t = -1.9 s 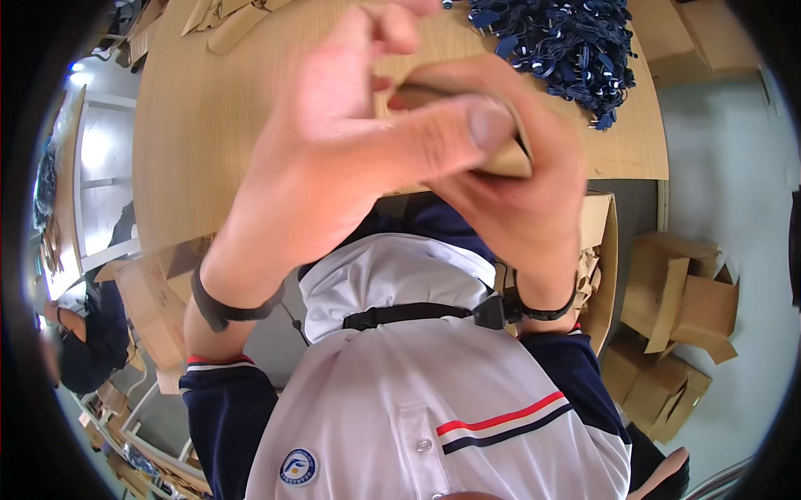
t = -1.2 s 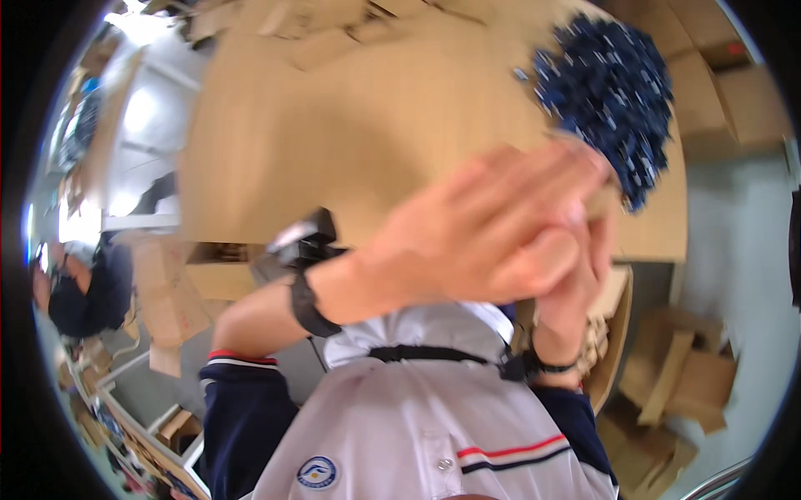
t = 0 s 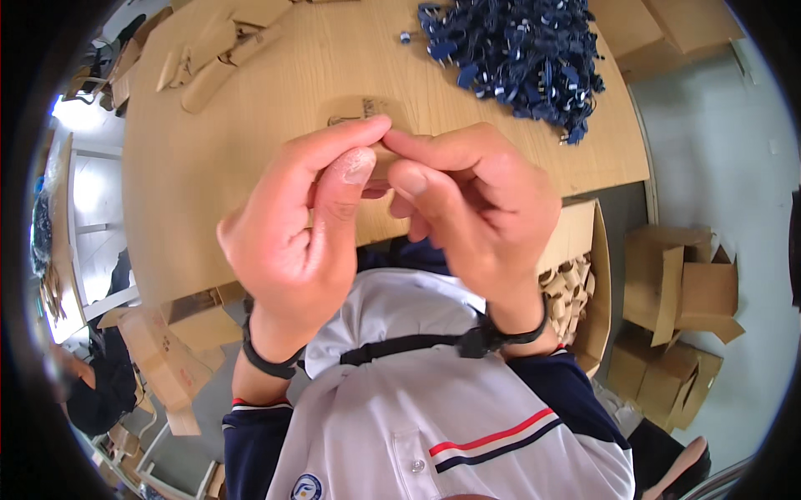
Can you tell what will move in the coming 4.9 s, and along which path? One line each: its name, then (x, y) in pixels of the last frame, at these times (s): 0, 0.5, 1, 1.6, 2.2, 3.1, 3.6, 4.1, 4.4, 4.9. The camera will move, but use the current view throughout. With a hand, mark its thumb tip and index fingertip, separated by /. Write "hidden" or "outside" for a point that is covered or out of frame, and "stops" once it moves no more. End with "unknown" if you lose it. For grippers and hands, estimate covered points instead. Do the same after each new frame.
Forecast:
small brown cardboard pillow box: (380, 157) (460, 278) (470, 264) hidden hidden hidden hidden hidden hidden hidden
small brown cardboard pillow box: hidden hidden hidden hidden (246, 67) (230, 140) (229, 160) (229, 173) (312, 198) (341, 246)
small brown cardboard pillow box: hidden hidden (207, 44) (207, 44) (284, 26) (260, 99) stops
coiled dark blue earphones: hidden hidden hidden hidden hidden (514, 5) (435, 47) (442, 37) (491, 17) (379, 199)
left hand: (351, 155)/(360, 124) (452, 256)/(461, 237) (463, 272)/(479, 265) (418, 120)/(425, 0) (231, 56)/(218, 46) (478, 21)/outside (344, 95)/(312, 33) (230, 194)/(224, 171) (374, 207)/(377, 162) (432, 227)/(426, 202)
right hand: (394, 177)/(399, 152) (457, 339)/(413, 278) (478, 320)/(419, 256) (649, 241)/(652, 230) (481, 71)/(471, 51) outside (458, 37)/(451, 16) (485, 9)/outside (513, 16)/outside (422, 185)/(372, 114)

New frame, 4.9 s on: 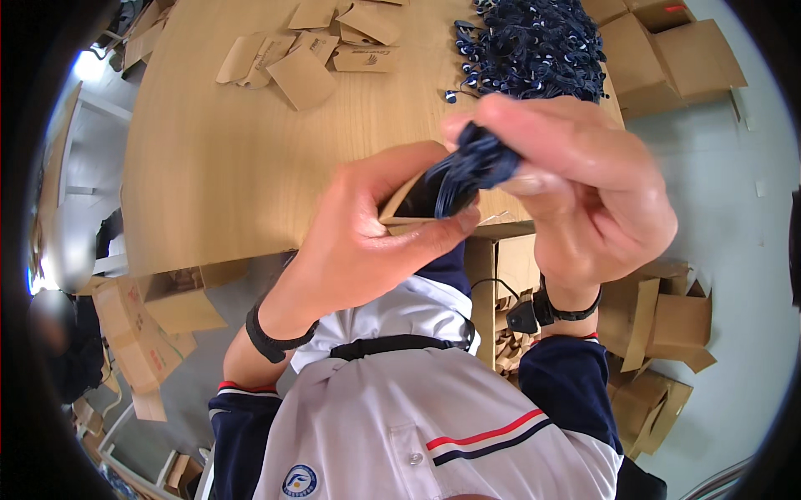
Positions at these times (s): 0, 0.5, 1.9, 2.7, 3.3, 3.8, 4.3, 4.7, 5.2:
small brown cardboard pillow box: (413, 204) (363, 188) (472, 89) (457, 218) (466, 252) (481, 162) (407, 182) (454, 147) (499, 186)
coiled dark blue earphones: (473, 162) (397, 168) hidden hidden hidden hidden hidden hidden hidden
left hand: (468, 212)/(462, 190) (433, 205)/(436, 176) (484, 166)/(482, 83) (434, 242)/(387, 184) (440, 238)/(449, 154) (444, 188)/(455, 189) (431, 195)/(461, 108) (450, 136)/(470, 128) (449, 159)/(466, 159)
right hand: (504, 159)/(488, 98) (418, 183)/(401, 140) (509, 170)/(513, 143) (411, 247)/(363, 200) (386, 241)/(394, 204) (461, 174)/(445, 120) (461, 169)/(469, 156) (468, 157)/(487, 123) (475, 159)/(475, 126)

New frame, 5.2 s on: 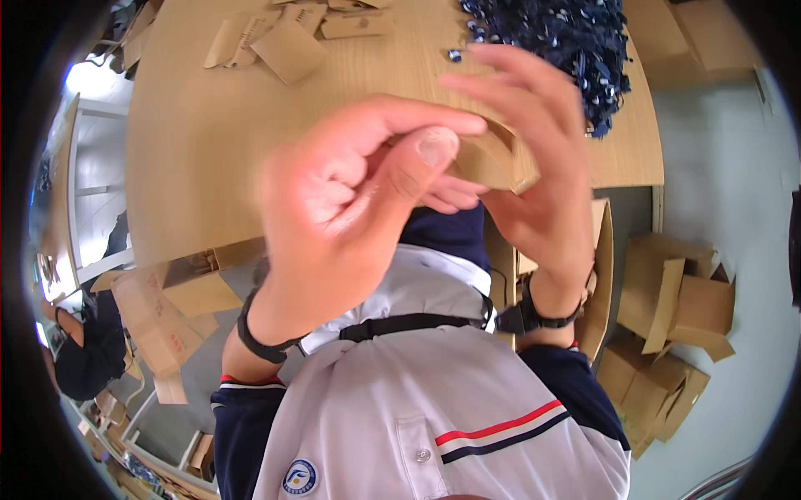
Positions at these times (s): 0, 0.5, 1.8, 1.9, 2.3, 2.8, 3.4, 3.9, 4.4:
small brown cardboard pillow box: (493, 157) (476, 273) hidden hidden hidden hidden hidden hidden hidden
small brown cardboard pillow box: (289, 51) (289, 51) (289, 51) (289, 51) (289, 51) (289, 51) (293, 61) (415, 112) (419, 149)
coiled dark blue earphones: hidden hidden hidden (504, 97) (607, 38) outside outside outside (439, 96)
left hand: (435, 126)/(463, 125) (498, 225)/(492, 239) unknown
right hand: (481, 125)/(475, 86) (489, 340)/(429, 267) (547, 105)/(539, 85) (524, 91)/(509, 77) (693, 21)/outside (552, 14)/outside outside outside (495, 78)/(478, 39)

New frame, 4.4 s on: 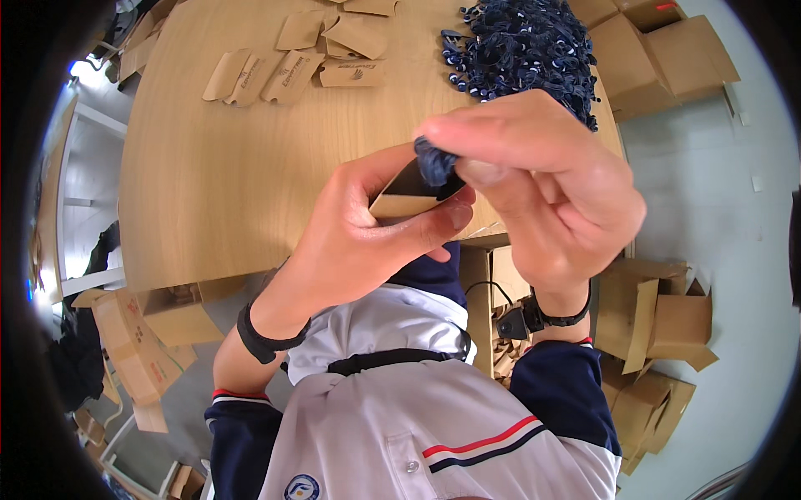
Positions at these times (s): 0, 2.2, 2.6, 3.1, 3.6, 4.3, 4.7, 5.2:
small brown cardboard pillow box: (408, 196) (426, 177) (436, 214) (455, 263) (500, 171) (426, 138) (441, 185) (456, 236)
left hand: (468, 205)/(465, 194) (399, 292)/(426, 282) (416, 235)/(381, 216) (428, 259)/(432, 170) (444, 199)/(456, 194) (430, 161)/(426, 141) (423, 140)/(443, 117) (432, 218)/(448, 213)
right hand: (477, 147)/(467, 120) (436, 276)/(365, 142) (372, 265)/(360, 243) (384, 267)/(381, 227) (452, 192)/(453, 131) (451, 173)/(445, 161) (465, 145)/(468, 139) (428, 269)/(422, 229)

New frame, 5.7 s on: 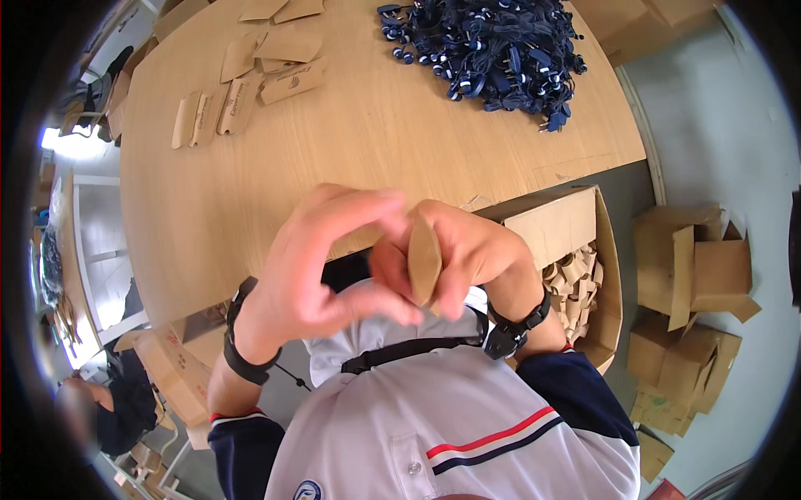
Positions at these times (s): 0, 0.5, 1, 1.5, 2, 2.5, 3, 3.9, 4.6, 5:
small brown cardboard pillow box: (294, 82) (294, 82) (294, 82) (294, 82) hidden hidden hidden (294, 222) (305, 234) (310, 236)
coiled dark blue earphones: hidden hidden hidden outside outside outside outside (219, 158) hidden hidden
left hand: (423, 299)/(417, 233) (386, 277)/(351, 167) (324, 259)/(291, 193) (313, 267)/(283, 199) (351, 3)/outside (338, 13)/outside (317, 103)/(303, 87) (365, 205)/(346, 174) (362, 234)/(372, 210) (363, 236)/(376, 218)
right hand: (427, 338)/(391, 312) (564, 281)/(571, 248) (517, 120)/(507, 98) outside unknown

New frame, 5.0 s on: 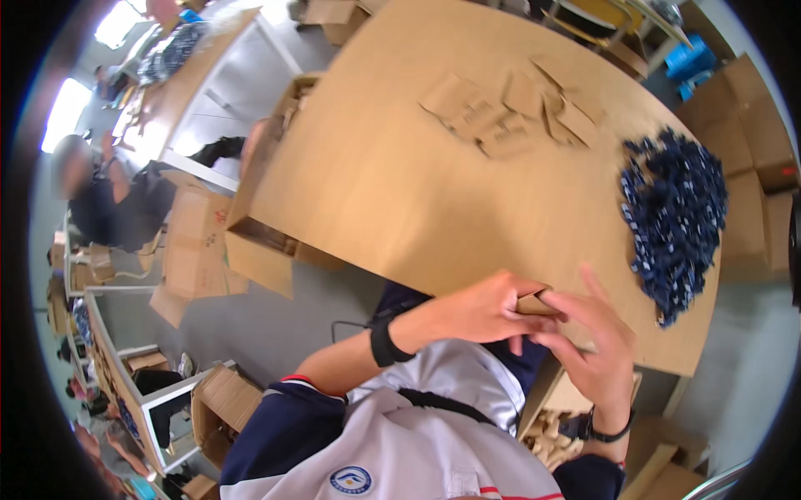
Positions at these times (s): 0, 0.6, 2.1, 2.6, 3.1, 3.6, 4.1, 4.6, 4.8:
small brown cardboard pillow box: (536, 304) (608, 327) (592, 377) (601, 341) (606, 309) (602, 332) (598, 353) (534, 426) (611, 384)
left hand: (557, 330)/(562, 320) (626, 325)/(649, 291) (602, 376)/(624, 306) (609, 346)/(632, 344) (619, 306)/(634, 278) (623, 291)/(648, 280) (600, 334)/(605, 331) (557, 407)/(565, 405) (545, 421)/(625, 365)
right hand: (560, 327)/(573, 297) (624, 332)/(637, 321) (555, 347)/(579, 320) (626, 335)/(648, 289) (628, 316)/(632, 307) (635, 306)/(655, 293) (579, 331)/(598, 308) (532, 452)/(512, 411) (620, 424)/(571, 393)

